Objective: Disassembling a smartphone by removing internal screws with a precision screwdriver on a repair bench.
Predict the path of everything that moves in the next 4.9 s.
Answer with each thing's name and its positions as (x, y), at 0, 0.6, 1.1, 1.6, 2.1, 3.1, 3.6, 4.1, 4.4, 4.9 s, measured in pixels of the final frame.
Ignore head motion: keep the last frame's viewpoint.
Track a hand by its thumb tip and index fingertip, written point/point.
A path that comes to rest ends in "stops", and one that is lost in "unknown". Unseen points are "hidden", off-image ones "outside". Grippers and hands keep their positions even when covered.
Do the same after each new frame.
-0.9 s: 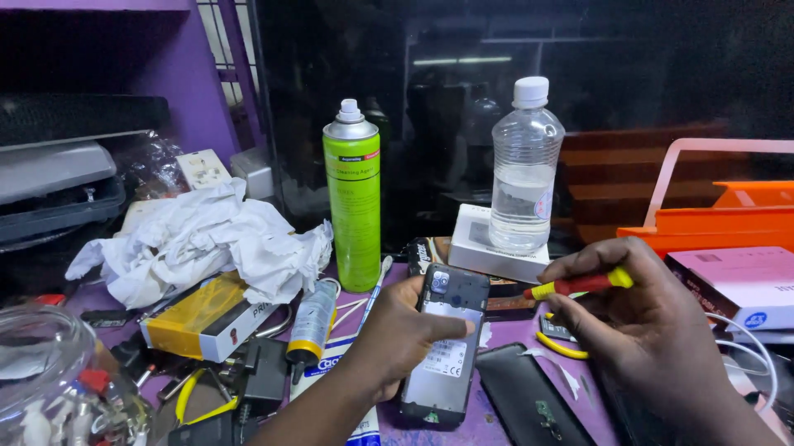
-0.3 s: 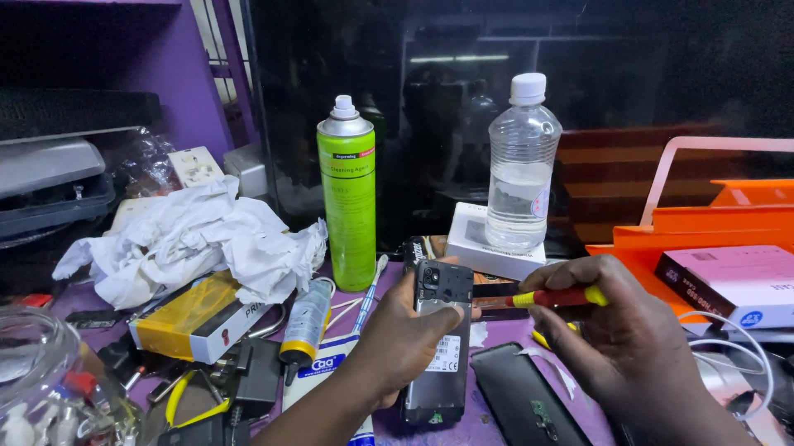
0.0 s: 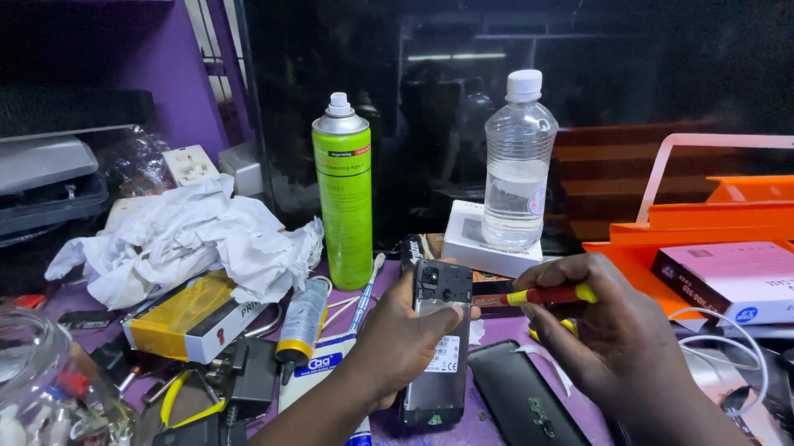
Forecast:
black smartphone without back cover: (437, 344) (440, 345) (438, 345) (443, 375) stops
left hand: (463, 307)/(459, 274) (472, 308)/(467, 285) (473, 309)/(454, 266) (472, 314)/(479, 295) (472, 313)/(478, 309) (473, 313)/(482, 308) (475, 325)/(481, 305) (473, 314)/(481, 310) stops
right hand: (527, 320)/(541, 295) (523, 321)/(531, 288) (524, 320)/(535, 292) (539, 307)/(553, 280) (536, 308)/(557, 284) (536, 311)/(554, 284) stops

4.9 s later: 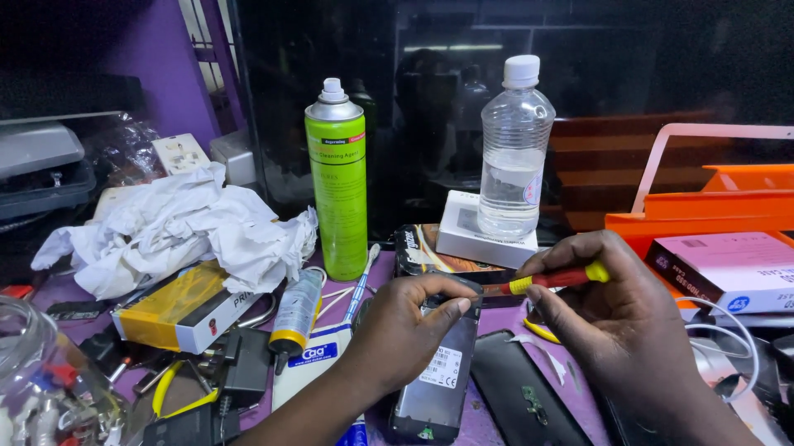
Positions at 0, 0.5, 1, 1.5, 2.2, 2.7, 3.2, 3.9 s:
black smartphone without back cover: (437, 364) (436, 363) (435, 362) (436, 364) (437, 345) (434, 328) (438, 333) (450, 326)
red and yellow precision screwdriver: (553, 279) (552, 280) (551, 277) (552, 279) (558, 278) (569, 276) (574, 268) (573, 271)
left hand: (465, 301)/(475, 298) (471, 310)/(475, 292) (464, 302)/(474, 298) (466, 304)/(475, 299) (459, 327)/(438, 230) (457, 309)/(463, 255) (470, 311)/(465, 233) (473, 313)/(483, 238)
right hand: (531, 297)/(546, 271) (529, 298)/(545, 271) (529, 295)/(544, 268) (531, 299)/(547, 269) (536, 296)/(551, 267) (547, 289)/(567, 261) (559, 282)/(580, 262) (558, 287)/(579, 264)

